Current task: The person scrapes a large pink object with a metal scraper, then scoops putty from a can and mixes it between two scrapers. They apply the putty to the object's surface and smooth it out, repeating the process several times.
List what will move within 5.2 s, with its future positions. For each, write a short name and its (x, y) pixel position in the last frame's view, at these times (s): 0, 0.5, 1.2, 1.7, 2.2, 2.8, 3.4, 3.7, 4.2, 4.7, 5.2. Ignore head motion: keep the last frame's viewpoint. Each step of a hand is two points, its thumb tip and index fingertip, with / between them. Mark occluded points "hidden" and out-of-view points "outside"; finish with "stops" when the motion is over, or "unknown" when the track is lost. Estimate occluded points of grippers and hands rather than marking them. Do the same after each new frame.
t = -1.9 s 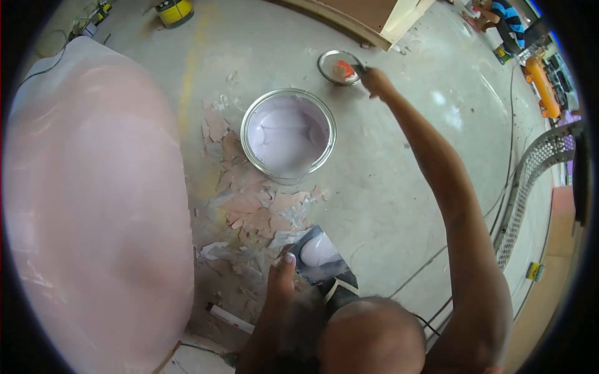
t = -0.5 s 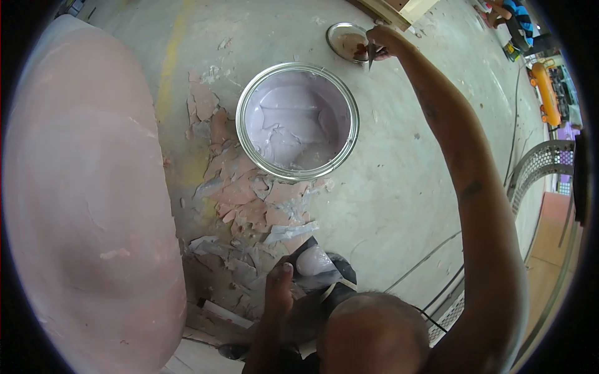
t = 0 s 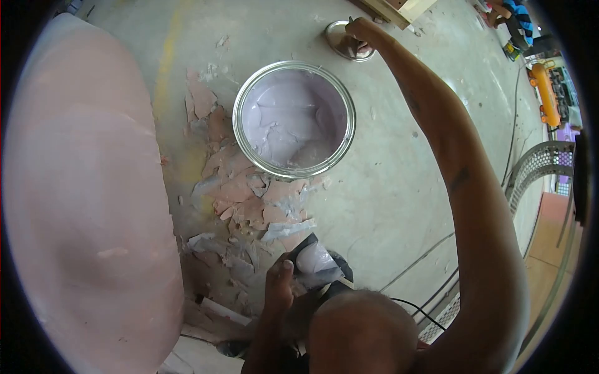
metal scraper with dark grip: (357, 43) (367, 41) (405, 105) (369, 98) (352, 84) (429, 188) (458, 266) outside hidden hidden hidden
metal scraper with wooden grip: (314, 262) (312, 266) (320, 272) (323, 271) (316, 277) (308, 289) (292, 360) hidden hidden hidden hidden
round metal can lid: (350, 40) (350, 39) (350, 88) stops
left hand: (286, 260)/(302, 254) (283, 264)/(298, 259) (296, 269)/(307, 266) (293, 269)/(302, 264) (289, 273)/(301, 266) (268, 295)/(296, 271) (206, 371)/(249, 320) unknown
right hand: (344, 33)/(348, 37) (377, 32)/(372, 32) (411, 109)/(404, 102) (363, 80)/(366, 90) (355, 77)/(355, 80) (434, 207)/(433, 187) (456, 285)/(472, 258) unknown

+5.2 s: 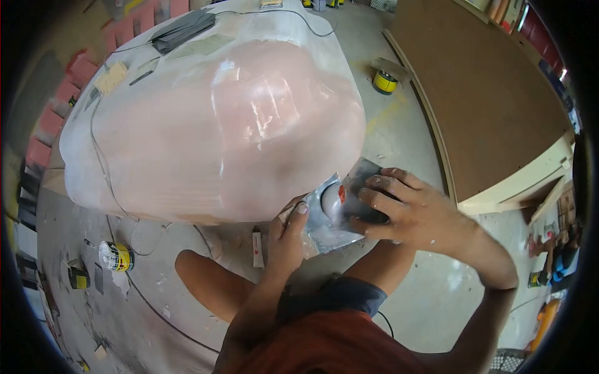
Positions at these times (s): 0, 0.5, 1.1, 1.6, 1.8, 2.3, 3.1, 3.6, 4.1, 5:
metal scraper with dark grip: (365, 192) (232, 221) (199, 230) (268, 225) (239, 229) (268, 234) (210, 229) (201, 227) (203, 228) (237, 234)
metal scraper with wooden grip: (325, 218) (225, 241) (178, 228) (199, 203) (192, 200) (206, 230) (199, 237) (183, 236) (181, 242) (195, 213)
left hand: (299, 204)/(311, 196) (201, 224)/(218, 227) (161, 211)/(177, 206) (171, 199)/(192, 194) (166, 205)/(189, 192) (179, 213)/(198, 207) (182, 221)/(199, 223) (167, 224)/(183, 224) (167, 221)/(184, 229) (178, 217)/(194, 203)
right hand: (382, 226)/(364, 223) (248, 252)/(229, 245) (208, 258)/(190, 245) (266, 238)/(286, 215) (246, 231)/(251, 225) (259, 238)/(275, 219) (222, 257)/(206, 246) (211, 252)/(191, 240) (218, 252)/(199, 242) (242, 236)/(247, 231)

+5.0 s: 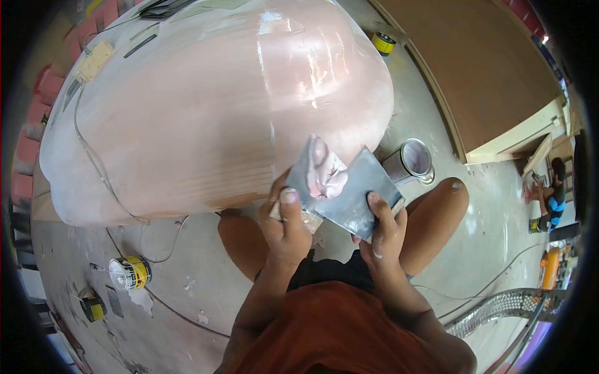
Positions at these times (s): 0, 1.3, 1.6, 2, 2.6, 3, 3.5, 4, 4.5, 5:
metal scraper with dark grip: (361, 194) (348, 202) (358, 211) (333, 217) (345, 244) (392, 200) (418, 157) (373, 183) (377, 190) (349, 192)
metal scraper with wooden grip: (312, 180) (305, 223) (302, 228) (297, 234) (303, 236) (295, 197) (339, 219) (339, 225) (319, 215) (309, 217)
left hand: (290, 192)/(296, 170) (276, 210)/(289, 208) (269, 215)/(285, 216) (267, 224)/(277, 221) (270, 218)/(292, 207) (249, 203)/(265, 194) (340, 241)/(340, 210) (290, 206)/(311, 192) (285, 196)/(304, 204) (286, 207)/(297, 206)
right hand: (377, 194)/(368, 189) (381, 243)/(353, 233) (383, 243)/(351, 236) (375, 250)/(346, 243) (352, 267)/(335, 265) (412, 208)/(404, 183) (442, 160)/(425, 149) (385, 203)/(364, 176) (386, 225)/(368, 221) (378, 220)/(350, 215)

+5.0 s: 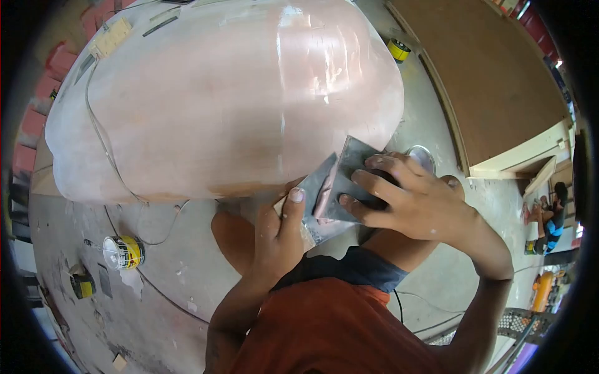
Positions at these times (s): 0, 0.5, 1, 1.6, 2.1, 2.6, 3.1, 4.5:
metal scraper with dark grip: (356, 181) (363, 190) (404, 167) (406, 161) (366, 182) (370, 185) (347, 180) (411, 174)
metal scraper with wooden grip: (315, 201) (312, 199) (315, 188) (331, 214) (337, 218) (320, 200) (305, 204) (340, 224)
left hand: (293, 188)/(303, 191) (289, 180)/(300, 188) (265, 182)/(282, 176) (329, 221)/(336, 197) (297, 193)/(318, 185) (291, 188)/(305, 190) (281, 187)/(289, 197) (338, 249)/(344, 224)
right hand: (382, 213)/(355, 204) (384, 220)/(358, 209) (398, 186)/(406, 164) (421, 172)/(413, 159) (376, 205)/(356, 174) (393, 218)/(372, 212) (375, 213)/(351, 202) (429, 189)/(417, 177)

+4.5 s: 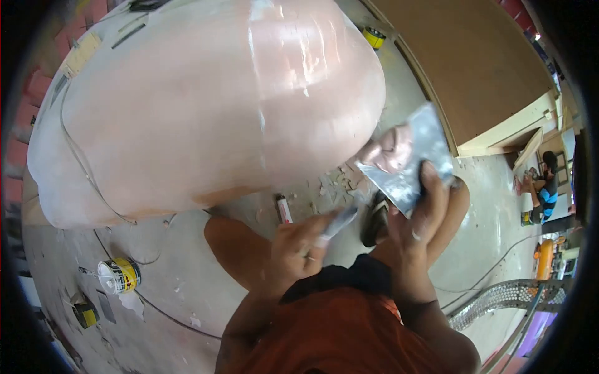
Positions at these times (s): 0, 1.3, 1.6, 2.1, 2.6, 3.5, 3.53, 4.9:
metal scraper with dark grip: (409, 159) (364, 188) (371, 147) outside outside (263, 69) (261, 69) (250, 14)
metal scraper with wooden grip: (338, 223) (330, 175) (284, 190) (293, 220) (266, 226) (256, 215) (255, 211) (259, 215)
left hand: (340, 251)/(342, 222) (334, 229)/(329, 190) (288, 221)/(296, 192) (278, 226)/(284, 215) (254, 241)/(251, 234) (230, 216)/(242, 207) (229, 211)/(242, 200) (241, 220)/(241, 211)
right hand: (431, 173)/(416, 162) (375, 178)/(359, 176) (392, 146)/(377, 138) outside outside (291, 86)/(262, 66) (288, 93)/(257, 68) (264, 24)/(247, 11)

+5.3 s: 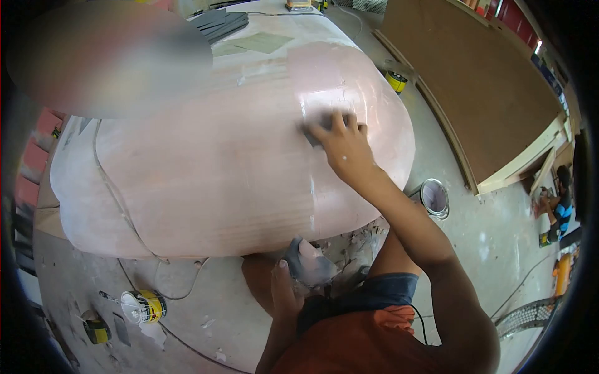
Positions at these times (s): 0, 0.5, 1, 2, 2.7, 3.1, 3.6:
metal scraper with dark grip: (320, 129) (361, 222) (394, 219) (318, 47) (363, 120) (373, 225) (302, 41)
metal scraper with wooden grip: (309, 264) (342, 253) (364, 224) (326, 268) (332, 258) (343, 240) (318, 271)
left hand: (294, 272)/(290, 259) (307, 251)/(319, 231) (355, 252)/(376, 227) (319, 292)/(330, 274) (328, 280)/(328, 264) (318, 243)/(331, 223) (295, 273)/(307, 256)
right hand: (335, 134)/(313, 115) (377, 239)/(347, 218) (411, 228)/(400, 217) (331, 52)/(312, 47) (381, 135)/(361, 111) (381, 252)/(368, 239) (319, 45)/(295, 36)

